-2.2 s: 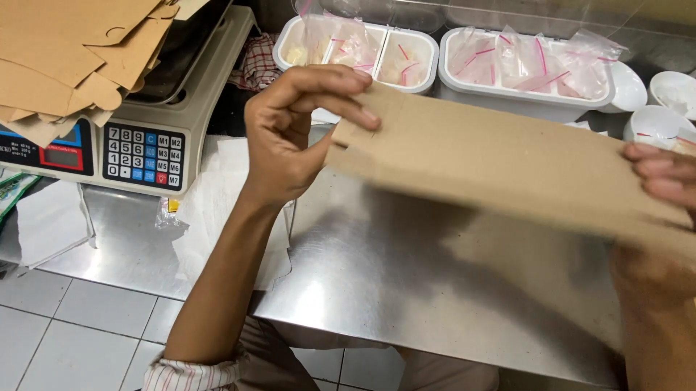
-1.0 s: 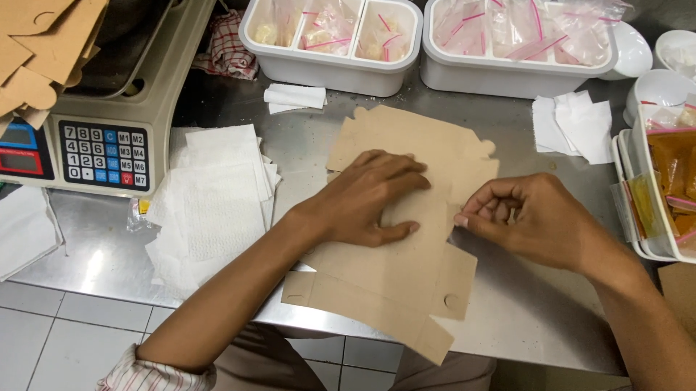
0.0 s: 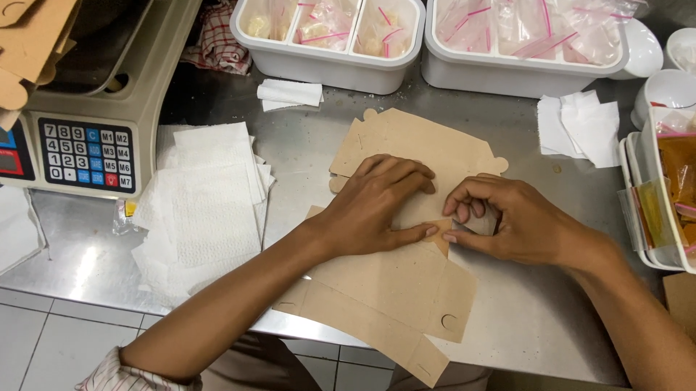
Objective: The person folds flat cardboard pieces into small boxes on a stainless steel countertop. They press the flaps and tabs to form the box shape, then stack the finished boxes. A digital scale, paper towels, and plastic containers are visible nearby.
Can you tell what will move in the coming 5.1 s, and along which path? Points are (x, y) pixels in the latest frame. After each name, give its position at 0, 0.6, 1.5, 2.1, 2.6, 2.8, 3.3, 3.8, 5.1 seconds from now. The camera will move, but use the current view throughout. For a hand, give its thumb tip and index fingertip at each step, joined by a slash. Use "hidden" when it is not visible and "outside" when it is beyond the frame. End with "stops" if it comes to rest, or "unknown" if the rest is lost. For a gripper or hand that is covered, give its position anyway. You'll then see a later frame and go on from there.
flat brown cardboard box blank: (396, 237) (397, 239) (397, 238) (398, 239) (397, 235) (397, 237) (403, 240) (450, 253) (449, 253)
left hand: (436, 230)/(431, 194) (437, 231)/(433, 195) (437, 231)/(433, 196) (435, 231)/(431, 196) (339, 159)/(319, 176) (347, 187)/(333, 180) (356, 204)/(359, 188) (388, 255)/(394, 220) (389, 258)/(398, 209)
right hand: (449, 237)/(449, 222) (446, 250)/(441, 212) (450, 241)/(444, 214) (448, 252)/(441, 215) (453, 228)/(448, 214) (455, 223)/(450, 212) (458, 250)/(442, 206) (427, 258)/(400, 217) (428, 249)/(409, 234)

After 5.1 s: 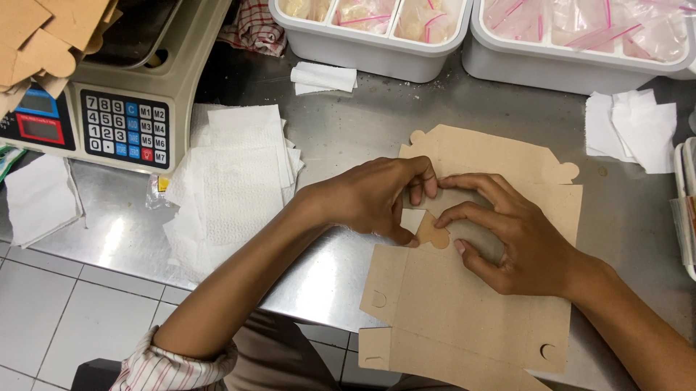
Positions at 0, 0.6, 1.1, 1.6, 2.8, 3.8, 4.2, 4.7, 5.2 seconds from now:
flat brown cardboard box blank: (478, 250) (481, 250) (480, 250) (481, 251) (481, 252) (472, 252) (519, 259) (481, 176) (446, 218)
left hand: (414, 251)/(427, 201) (425, 224)/(430, 190) (425, 227)/(432, 192) (415, 248)/(432, 200) (419, 235)/(431, 201) (411, 241)/(440, 230) (395, 207)/(413, 191) (407, 174)/(423, 119) (417, 149)/(382, 127)
right hand: (456, 244)/(437, 228) (456, 242)/(437, 229) (456, 242)/(439, 230) (457, 243)/(438, 230) (461, 241)/(441, 225) (538, 268)/(531, 261) (633, 234)/(627, 222) (562, 177)/(573, 185) (520, 206)/(501, 217)

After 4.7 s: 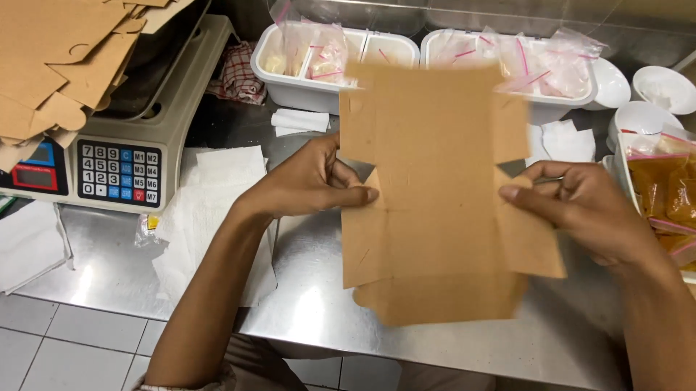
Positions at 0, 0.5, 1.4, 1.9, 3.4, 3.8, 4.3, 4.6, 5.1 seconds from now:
flat brown cardboard box blank: (437, 195) (414, 234) (410, 227) (412, 232) stops
left hand: (374, 196)/(384, 151) (383, 176)/(352, 159) (447, 256)/(446, 231) (453, 266)/(448, 240) (336, 247)/(348, 225) (342, 241)/(348, 216) (386, 229)/(375, 199) (382, 231)/(372, 200) (369, 208)/(366, 191)
right hand: (505, 193)/(514, 199) (473, 219)/(461, 230) unknown

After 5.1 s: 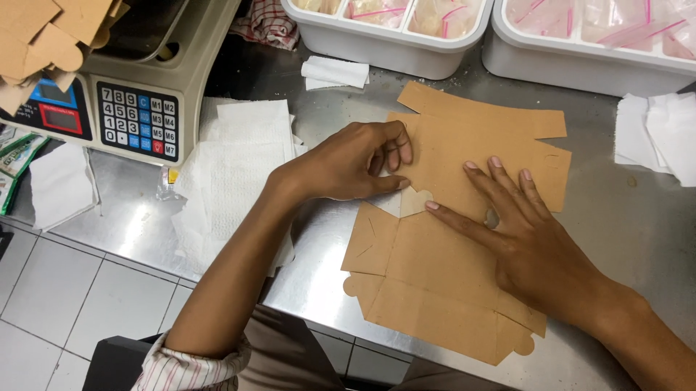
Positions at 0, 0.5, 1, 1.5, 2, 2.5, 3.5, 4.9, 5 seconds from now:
left hand: (405, 187)/(404, 166) (402, 219)/(409, 171) (402, 186)/(411, 168) (401, 217)/(413, 172) (400, 220)/(414, 172) (402, 207)/(415, 170) (400, 218)/(416, 167) stops
right hand: (526, 255)/(436, 206) (488, 241)/(429, 207) (464, 242)/(426, 204) stops

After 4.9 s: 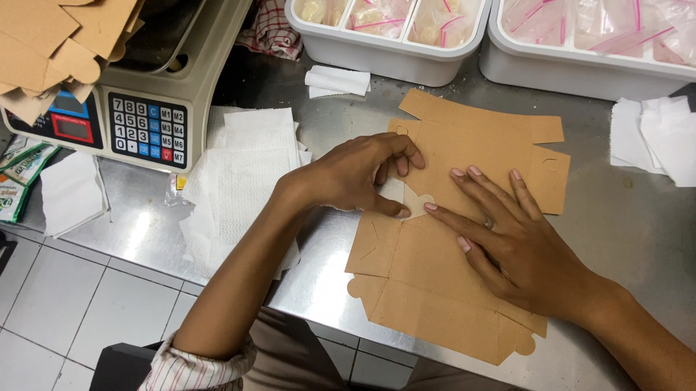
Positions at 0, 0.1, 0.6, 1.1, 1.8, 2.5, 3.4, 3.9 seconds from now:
flat brown cardboard box blank: (458, 223) (458, 222) (458, 224) (456, 223) (460, 221) (469, 208) (443, 207) (452, 262)
left hand: (402, 220)/(419, 172) (401, 220)/(420, 171) (408, 205)/(420, 166) (412, 204)/(418, 166) (412, 217)/(424, 178) (401, 187)/(405, 174) (402, 160)/(426, 140) (422, 196)/(462, 190)
right hand: (464, 242)/(427, 207) (465, 242)/(428, 206) (464, 242)/(428, 206) (503, 227)/(461, 182) (520, 245)/(472, 173) (571, 213)/(562, 224) (554, 184)/(548, 176) (508, 232)/(504, 180)

